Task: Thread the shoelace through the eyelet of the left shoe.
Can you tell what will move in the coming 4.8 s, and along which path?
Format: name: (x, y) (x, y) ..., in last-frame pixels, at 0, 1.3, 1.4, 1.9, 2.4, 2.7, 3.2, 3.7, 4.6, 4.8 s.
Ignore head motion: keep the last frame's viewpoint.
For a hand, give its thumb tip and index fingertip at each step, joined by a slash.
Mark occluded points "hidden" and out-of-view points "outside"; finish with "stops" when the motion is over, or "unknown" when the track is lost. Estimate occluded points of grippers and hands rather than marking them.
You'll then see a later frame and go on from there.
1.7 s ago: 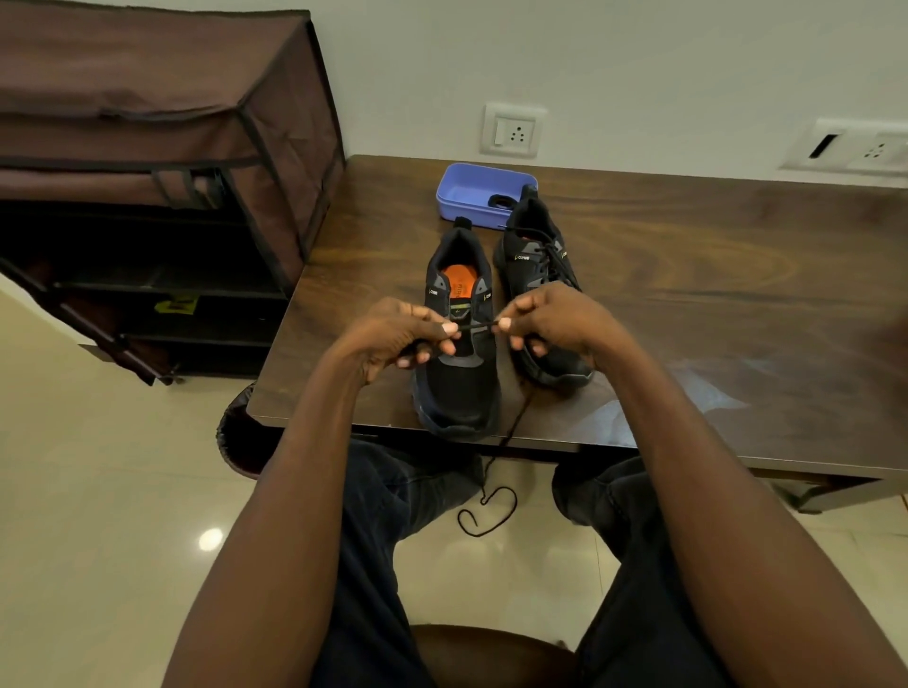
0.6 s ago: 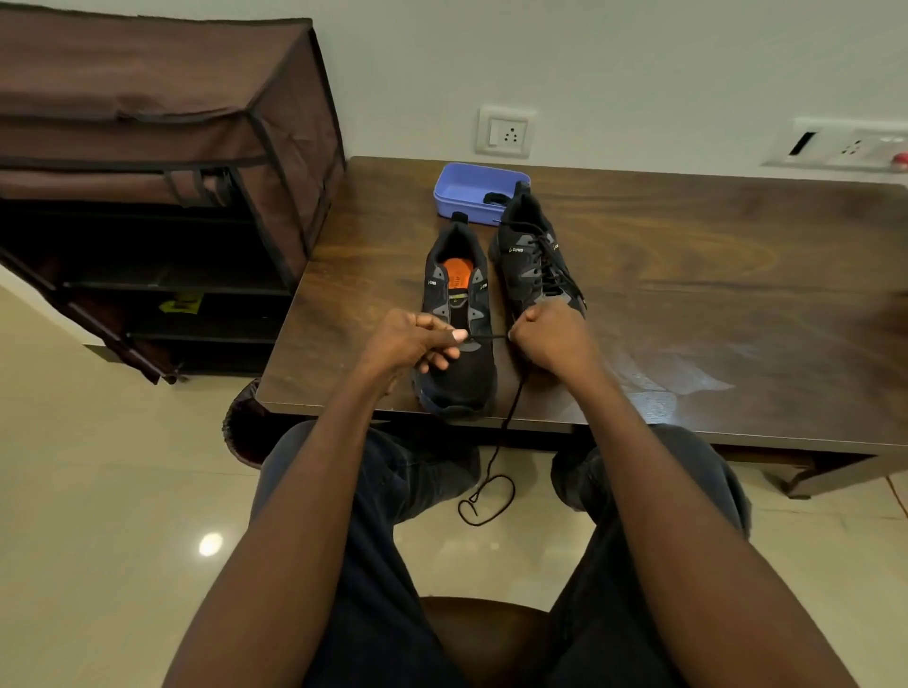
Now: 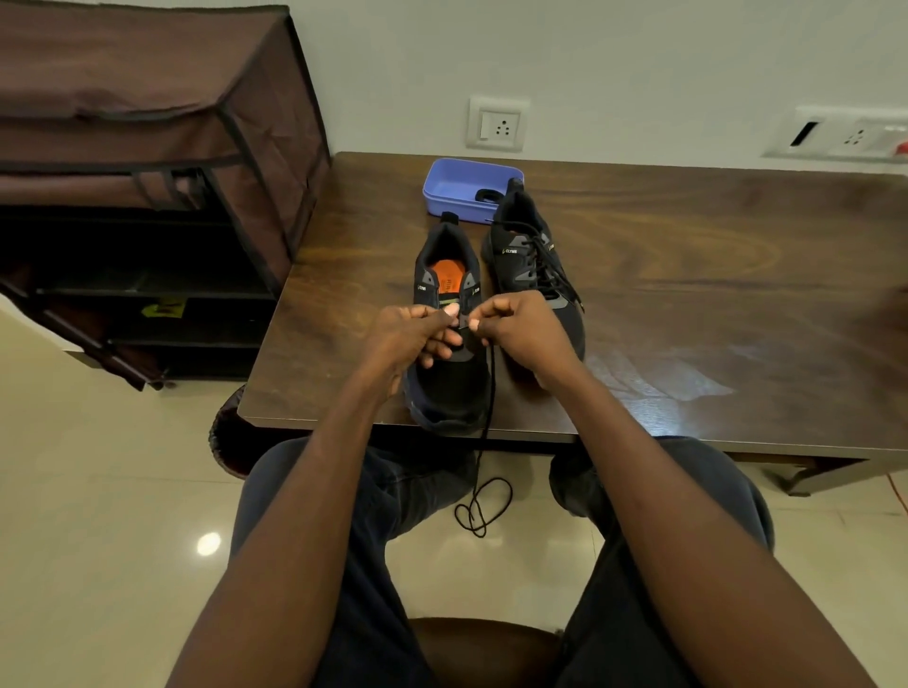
black shoelace: (482, 437) (494, 434) (496, 434) (494, 437) (492, 429) (490, 428) (491, 414) (463, 348) stops
black shoe with orange insole: (450, 340) (450, 330) (450, 331) (452, 330) (444, 331) (446, 324) stops
left hand: (453, 311)/(455, 325) (456, 350)/(461, 350) (457, 351)/(462, 353) (449, 340)/(453, 351) (387, 575)/(369, 583) (455, 401)/(450, 413) (459, 369)/(450, 384) (399, 547)/(395, 532) (455, 352)/(449, 361) (455, 366)/(447, 380)
right hand: (476, 324)/(470, 327) (481, 349)/(477, 348) (479, 350)/(475, 349) (458, 321)/(486, 339) (453, 312)/(480, 328) stops

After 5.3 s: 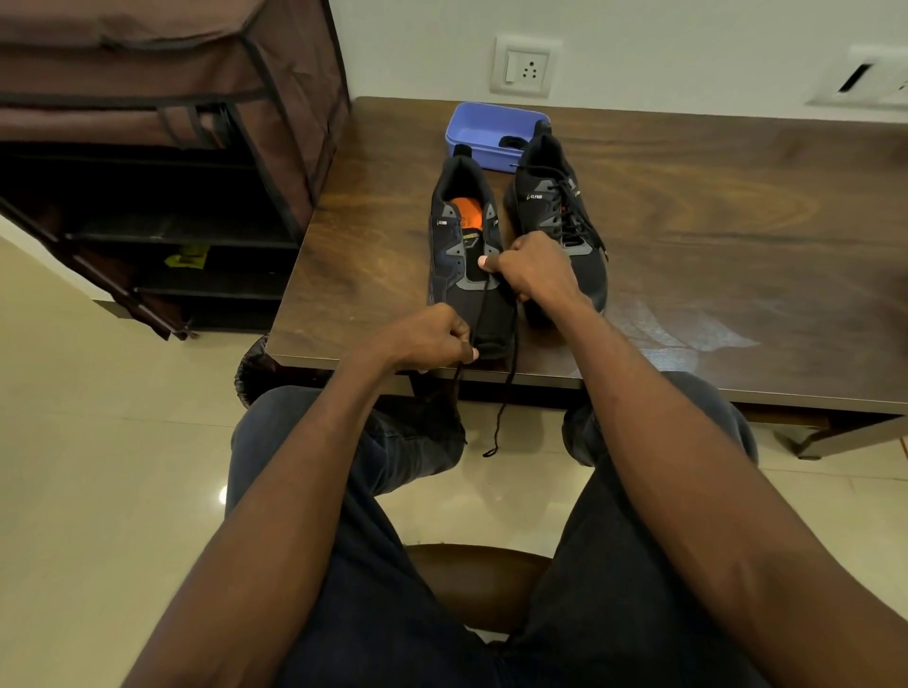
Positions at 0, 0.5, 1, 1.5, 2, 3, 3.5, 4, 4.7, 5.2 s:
black shoelace: (484, 295) (476, 288) (467, 278) (485, 276) (475, 277) (516, 344) stops
left hand: (475, 352)/(458, 361) (457, 315)/(451, 312) (438, 292)/(440, 298) (461, 285)/(464, 295) (457, 280)/(460, 290) (455, 282)/(456, 283) (441, 264)/(446, 265) (447, 274)/(452, 269) (448, 277)/(451, 270) (446, 285)/(452, 276)
right hand: (477, 257)/(502, 269) (515, 227)/(515, 242) (495, 259)/(481, 267) (512, 269)/(499, 276) (493, 268)/(485, 276) (493, 276)/(478, 283) (494, 263)/(485, 274) (488, 272)/(481, 280) (472, 277)/(466, 277) (473, 288)/(466, 281)

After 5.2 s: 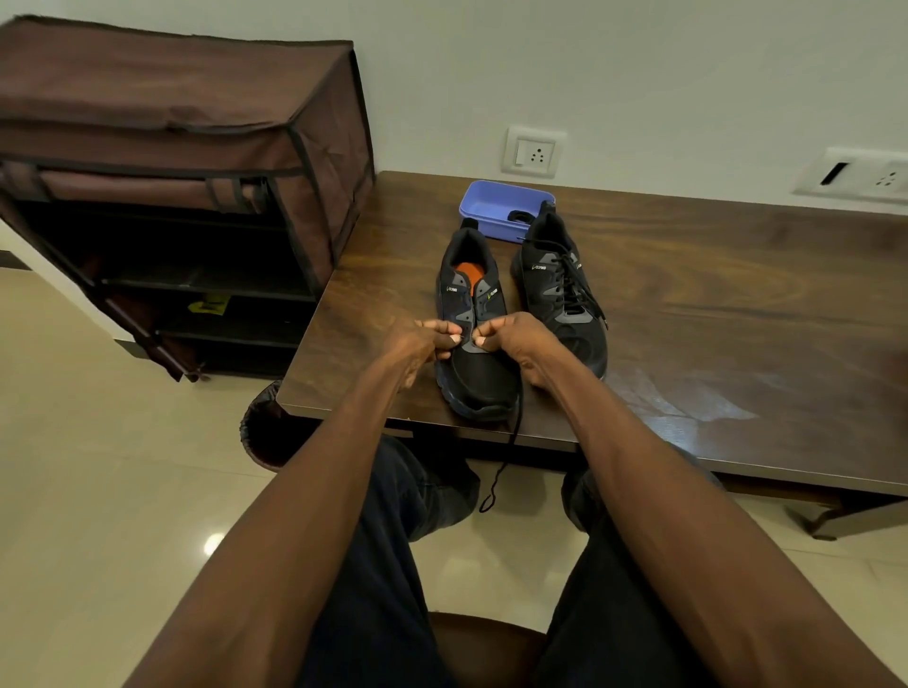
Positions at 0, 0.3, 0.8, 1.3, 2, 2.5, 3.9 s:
black shoelace: (519, 409) (518, 410) (491, 368) (490, 355) (493, 346) (488, 352) (497, 361)
left hand: (453, 345)/(459, 337) (459, 337)/(459, 336) (444, 352)/(449, 365) (437, 430)/(417, 436) (429, 523)/(405, 526) (470, 347)/(460, 358) (510, 382)/(480, 350)
right hand: (478, 349)/(472, 343) (469, 337)/(491, 327) (483, 308)/(502, 324) (510, 301)/(519, 324) (525, 301)/(525, 319) (511, 305)/(517, 322) (523, 343)/(523, 351)

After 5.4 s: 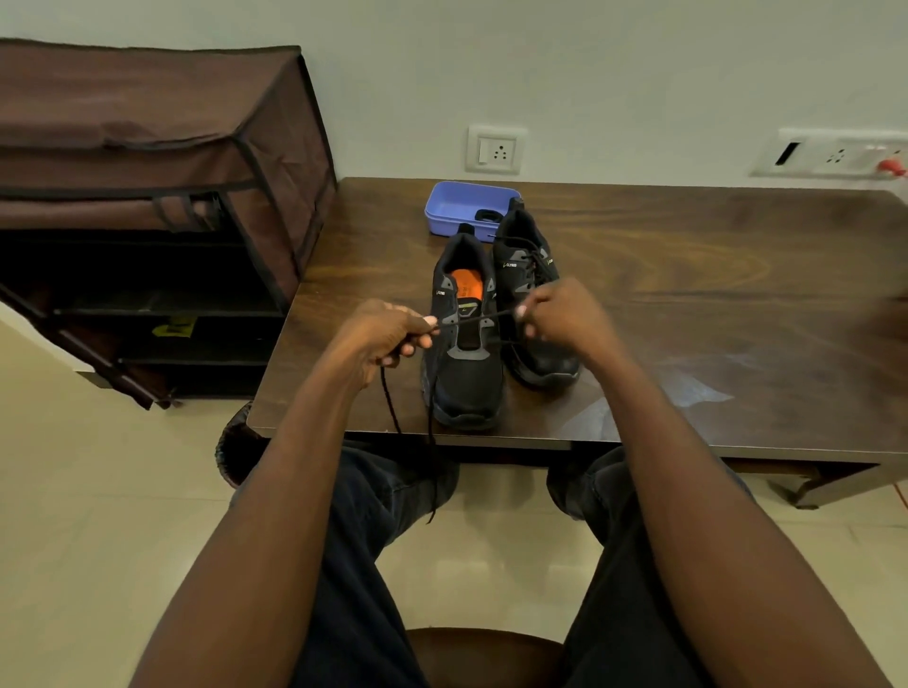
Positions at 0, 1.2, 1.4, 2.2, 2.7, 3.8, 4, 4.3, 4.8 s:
black shoelace: (471, 318) (461, 319) (468, 322) (451, 336) (447, 341) (450, 340) (449, 341) (449, 337) (454, 335)
left hand: (432, 324)/(433, 333) (447, 316)/(451, 320) (444, 323)/(448, 320) (434, 330)/(439, 330) (430, 334)/(435, 332) (434, 336)/(434, 336) (436, 339)/(435, 336) (437, 335)/(435, 335) (452, 321)/(443, 331)
right hand: (527, 311)/(522, 325) (472, 319)/(466, 328) (492, 322)/(482, 330) (470, 332)/(466, 338) (469, 331)/(456, 340) (466, 341)/(456, 344) (462, 333)/(454, 340) (468, 327)/(465, 339) (470, 320)/(460, 307)

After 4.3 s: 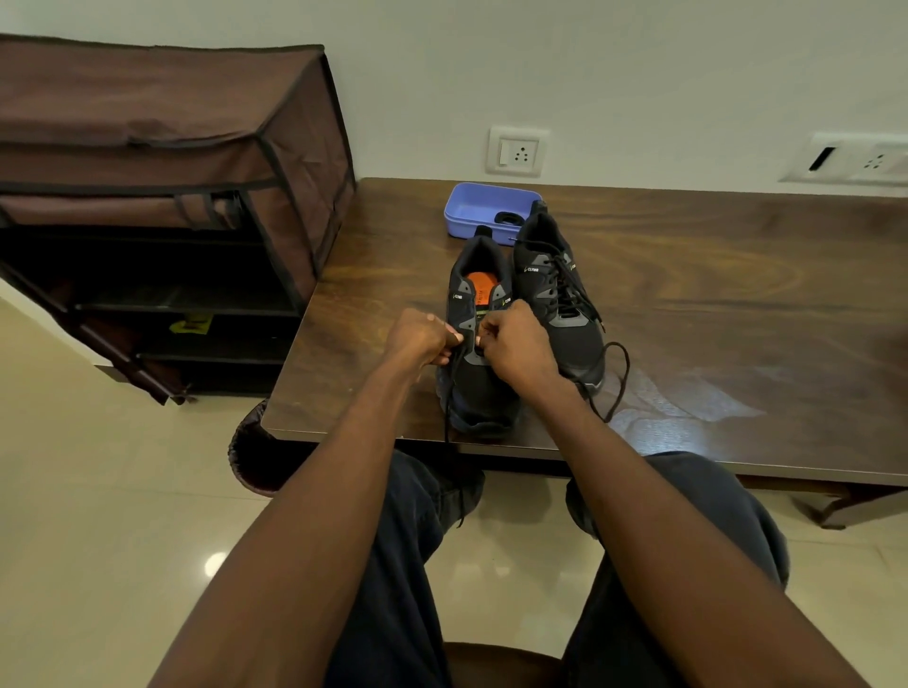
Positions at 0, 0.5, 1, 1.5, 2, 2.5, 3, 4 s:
black shoelace: (470, 343) (475, 341) (436, 333) (435, 324) (462, 352) (439, 333) (447, 332) (456, 369)
left hand: (456, 340)/(456, 341) (473, 326)/(463, 337) (320, 287)/(299, 288) (323, 287)/(329, 282) (470, 338)/(466, 343) (409, 315)/(393, 300) (421, 333)/(432, 345) (458, 364)/(457, 369)
right hand: (489, 333)/(486, 345) (491, 326)/(481, 312) (501, 311)/(494, 318) (502, 311)/(493, 319) (499, 311)/(492, 320) (500, 317)/(500, 324) (505, 323)/(507, 328) (519, 317)/(506, 324)

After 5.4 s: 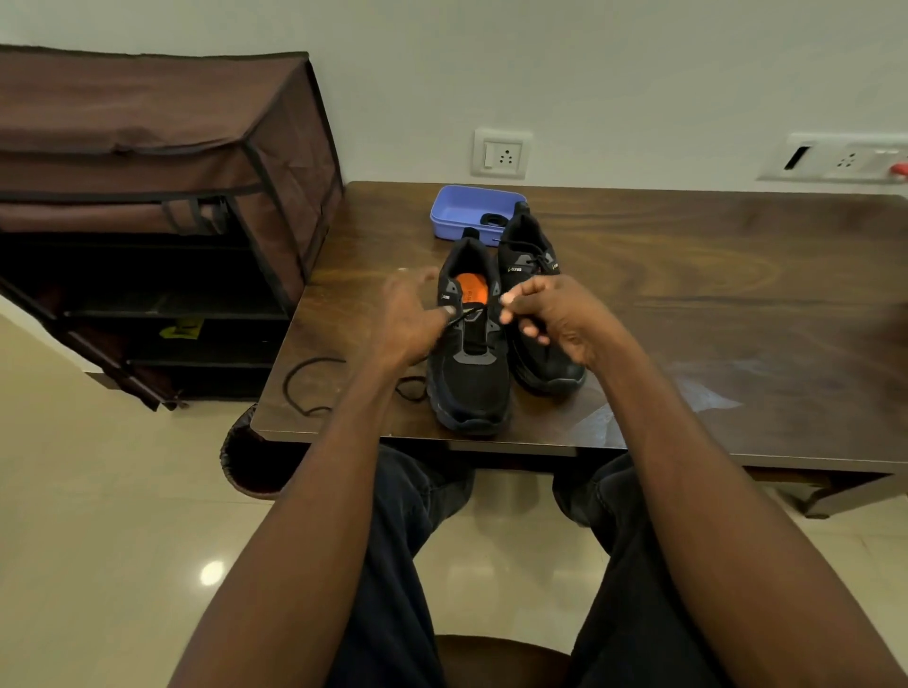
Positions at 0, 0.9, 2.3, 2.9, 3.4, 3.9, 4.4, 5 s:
black shoelace: (465, 315) (419, 375) (399, 363) (392, 367) (509, 333) (496, 335) (508, 332) (511, 330)
left hand: (447, 315)/(438, 281) (459, 318)/(455, 288) (484, 338)/(478, 329) (465, 320)/(470, 299) (471, 318)/(466, 291) (473, 321)/(469, 291) stops
right hand: (507, 303)/(508, 301) (504, 322)/(500, 323) (512, 341)/(503, 335) (494, 334)/(499, 343) (650, 288)/(647, 307) (520, 326)/(514, 335) (604, 292)/(603, 285) (608, 304)/(599, 310)

